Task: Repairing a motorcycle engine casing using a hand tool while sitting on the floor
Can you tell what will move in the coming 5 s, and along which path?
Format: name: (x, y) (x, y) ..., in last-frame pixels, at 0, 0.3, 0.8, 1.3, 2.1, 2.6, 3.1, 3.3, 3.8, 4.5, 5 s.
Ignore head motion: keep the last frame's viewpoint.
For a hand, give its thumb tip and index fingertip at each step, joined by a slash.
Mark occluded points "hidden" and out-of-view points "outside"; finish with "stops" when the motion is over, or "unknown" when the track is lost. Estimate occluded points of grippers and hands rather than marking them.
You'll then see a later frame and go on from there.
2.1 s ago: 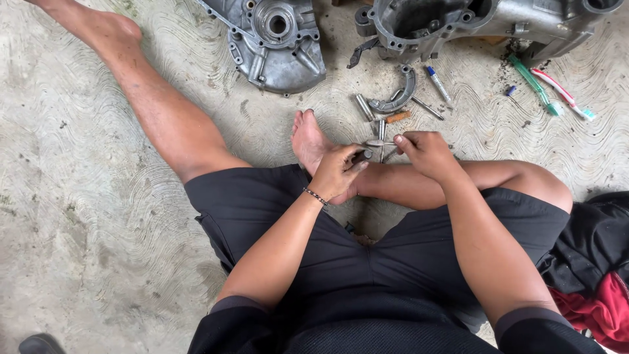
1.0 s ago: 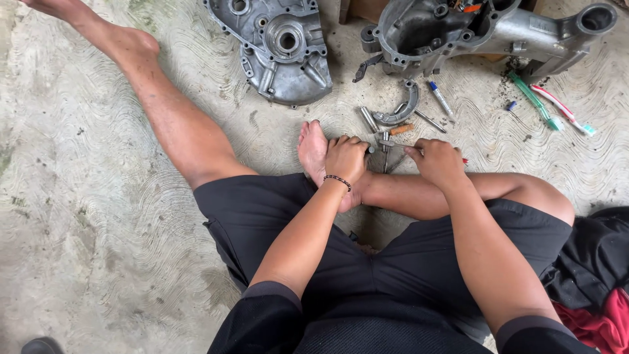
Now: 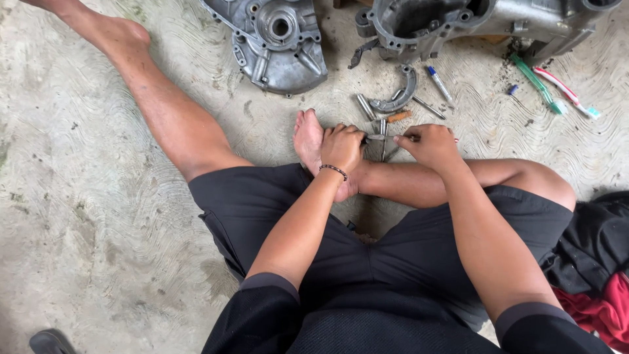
metal hand file with red handle: (391, 138) (393, 136) (392, 139) (392, 136) (391, 138) (389, 146) (401, 132) (415, 144) (395, 158) (381, 163) (390, 153)
right hand: (398, 139)/(406, 141) (396, 140)/(404, 142) (399, 138)/(407, 139) (395, 143)/(401, 143) (393, 141)/(404, 147) (391, 144)/(404, 148) (407, 134)/(414, 140) (417, 146)/(426, 149) (398, 161)/(407, 158) (382, 163)/(394, 154) (391, 156)/(400, 150)

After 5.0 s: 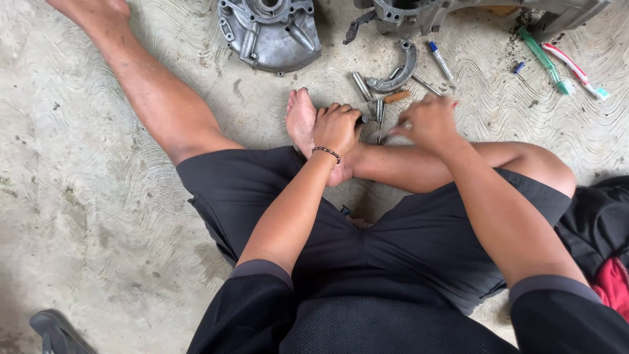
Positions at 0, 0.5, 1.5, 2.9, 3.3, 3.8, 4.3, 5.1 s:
metal hand file with red handle: (387, 134) (386, 130) (384, 137) (385, 131) (398, 110) (396, 110) (393, 111) (390, 114)
right hand: (388, 137)/(397, 131) (391, 131)/(401, 126) (387, 137)/(393, 134) (390, 132)/(395, 130) (405, 114)/(409, 113) (403, 111)/(406, 111) (402, 114)/(406, 112) (395, 117)/(405, 115)

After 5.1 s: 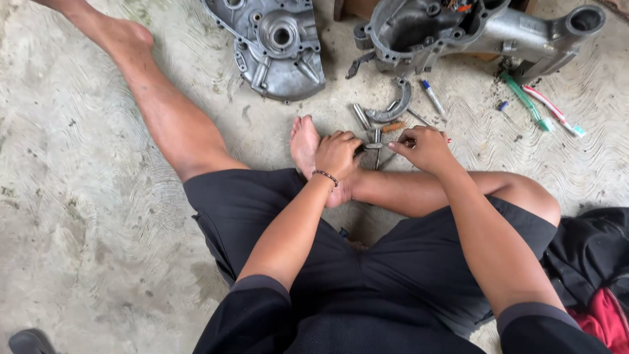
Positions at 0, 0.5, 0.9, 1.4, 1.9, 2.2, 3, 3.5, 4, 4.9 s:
metal hand file with red handle: (387, 146) (388, 147) (393, 140) (401, 137) (396, 149) (399, 141) (390, 145) (389, 148) (387, 146) (378, 154)
right hand: (393, 148)/(402, 147) (394, 149)/(402, 148) (397, 143)/(405, 143) (400, 140)/(413, 143) (393, 147)/(403, 147) (400, 145)/(412, 145) (392, 148)/(401, 146) (394, 148)/(401, 147) (392, 150)/(401, 148) (384, 157)/(388, 152)

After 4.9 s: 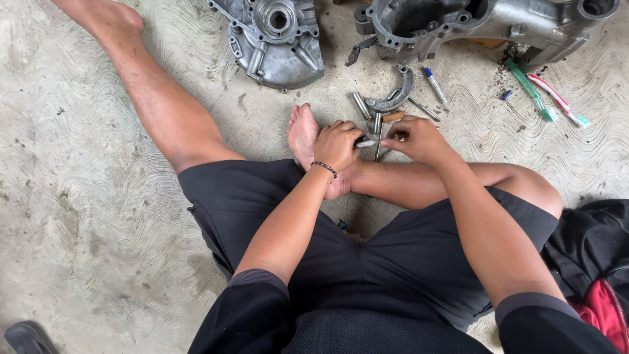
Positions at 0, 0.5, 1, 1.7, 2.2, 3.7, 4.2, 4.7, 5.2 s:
metal hand file with red handle: (379, 142) (392, 131) (388, 134) (392, 131) (387, 137) (386, 134) (389, 132) (392, 127) (391, 132)
right hand: (385, 145)/(390, 139) (394, 136)/(401, 132) (392, 138)/(398, 134) (395, 138)/(401, 133) (390, 137)/(395, 136) (390, 132)/(400, 136) stops

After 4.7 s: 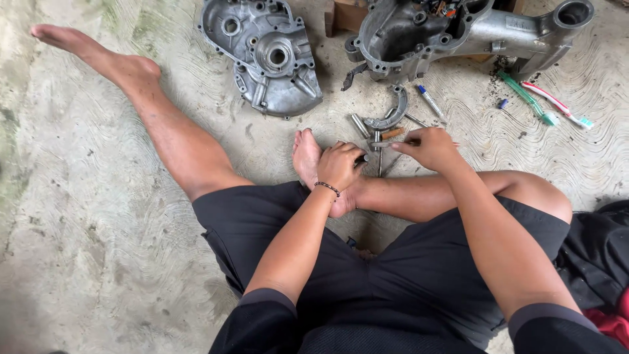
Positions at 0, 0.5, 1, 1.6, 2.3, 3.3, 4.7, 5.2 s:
metal hand file with red handle: (390, 145) (390, 149) (393, 143) (386, 152) (385, 153) (388, 152) (391, 152) (381, 157)
right hand: (393, 148)/(404, 150) (393, 151)/(402, 153) (394, 147)/(400, 150) (388, 150)/(394, 153) (388, 151)/(395, 152) (390, 151)/(398, 150) (391, 155)/(400, 154) (384, 160)/(392, 156)

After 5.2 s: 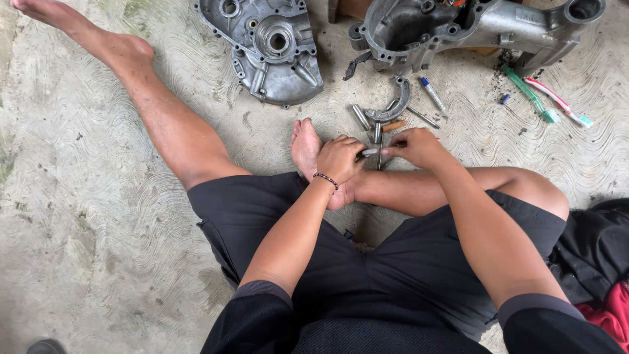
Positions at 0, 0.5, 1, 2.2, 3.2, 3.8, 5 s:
metal hand file with red handle: (381, 150) (389, 147) (396, 144) (386, 143) (389, 143) (390, 145) (384, 148)
right hand: (384, 153)/(392, 150) (392, 151)/(400, 149) (397, 148)/(402, 146) (390, 144)/(398, 144) stops

